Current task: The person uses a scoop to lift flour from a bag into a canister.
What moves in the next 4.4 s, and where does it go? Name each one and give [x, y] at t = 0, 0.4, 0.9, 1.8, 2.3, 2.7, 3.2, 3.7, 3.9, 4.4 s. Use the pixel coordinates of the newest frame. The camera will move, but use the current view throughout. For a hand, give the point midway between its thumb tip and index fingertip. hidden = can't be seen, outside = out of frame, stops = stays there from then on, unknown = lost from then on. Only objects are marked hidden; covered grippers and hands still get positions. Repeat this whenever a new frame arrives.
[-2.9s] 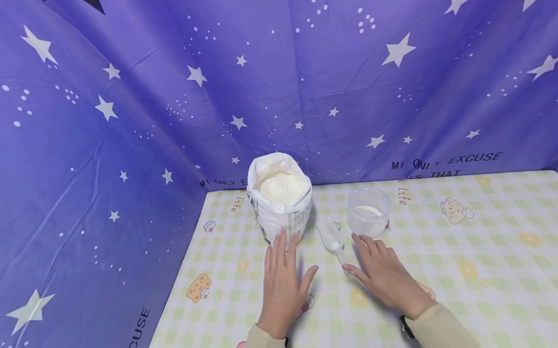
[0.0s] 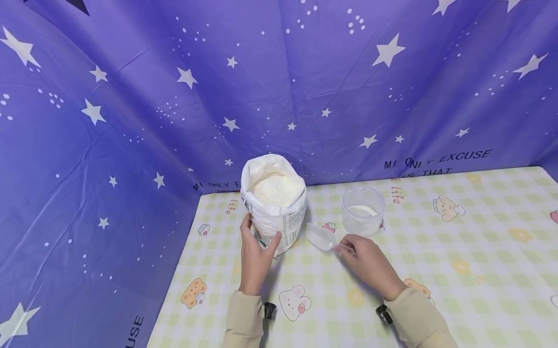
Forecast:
translucent plastic scoop: [324, 239] [325, 238] [327, 234] [330, 208] [332, 198] [328, 188] [317, 185] [305, 186] [302, 187] [291, 190]
right hand: [347, 251] [345, 244] [355, 230] [364, 206] [366, 195] [358, 183] [344, 178] [329, 179] [326, 180] [313, 182]

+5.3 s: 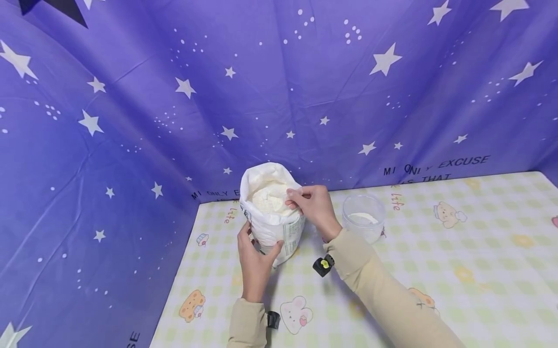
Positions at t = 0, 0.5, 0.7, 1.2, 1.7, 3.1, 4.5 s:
translucent plastic scoop: [279, 199] [281, 202] [284, 200] [288, 198] [294, 194] [348, 190] [382, 204]
right hand: [294, 196] [301, 193] [306, 192] [315, 190] [323, 188] [382, 188] [417, 195]

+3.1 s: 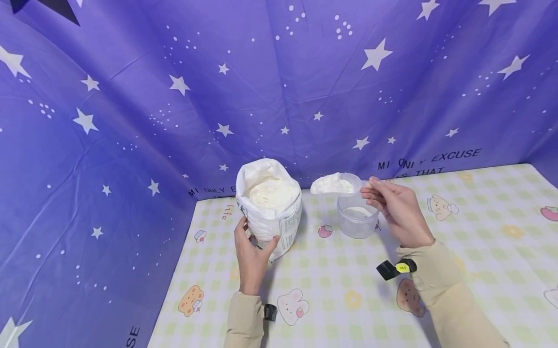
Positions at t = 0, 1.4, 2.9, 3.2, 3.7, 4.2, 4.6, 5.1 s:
translucent plastic scoop: [342, 185] [375, 198] [370, 196] [374, 193] [366, 182] [348, 176] [331, 174] [315, 175]
right hand: [375, 182] [409, 188] [398, 185] [400, 183] [394, 172] [375, 166] [357, 165] [340, 167]

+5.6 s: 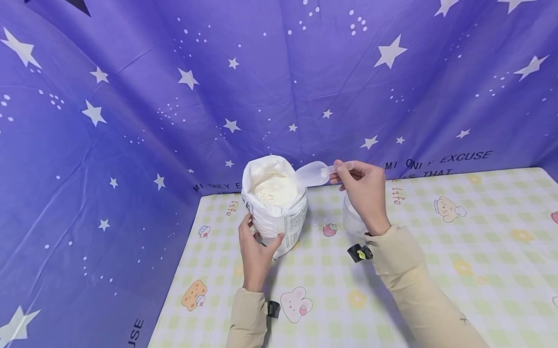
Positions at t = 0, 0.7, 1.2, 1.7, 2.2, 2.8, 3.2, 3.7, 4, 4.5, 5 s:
translucent plastic scoop: [316, 174] [300, 180] [294, 183] [285, 187] [278, 190] [280, 190] [285, 188] [290, 186] [293, 184] [301, 183] [317, 182]
right hand: [342, 167] [322, 171] [312, 172] [300, 176] [293, 182] [300, 179] [310, 177] [317, 177] [321, 177] [331, 177] [348, 177]

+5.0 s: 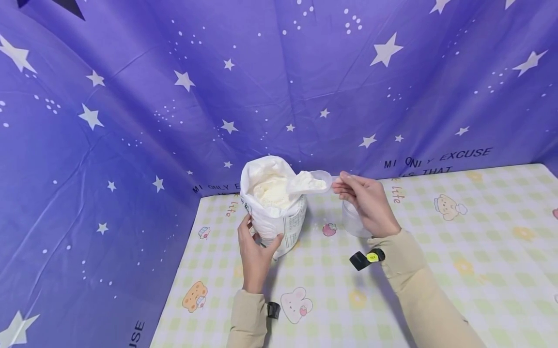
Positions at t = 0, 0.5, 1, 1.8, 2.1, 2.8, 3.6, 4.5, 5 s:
translucent plastic scoop: [315, 182] [333, 183] [352, 186] [376, 191] [383, 193] [386, 196] [384, 195] [382, 181] [363, 172]
right hand: [346, 177] [366, 179] [386, 182] [415, 188] [421, 190] [417, 186] [411, 183] [410, 171] [390, 162]

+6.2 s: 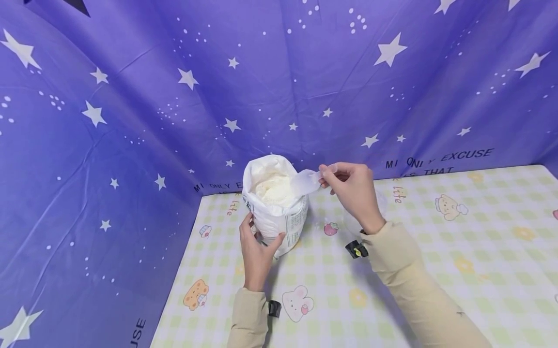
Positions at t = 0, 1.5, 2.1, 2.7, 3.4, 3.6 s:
translucent plastic scoop: [308, 182] [282, 193] [279, 194] [283, 196] [288, 192] [290, 191]
right hand: [328, 172] [297, 190] [296, 193] [304, 186] [313, 182] [317, 181]

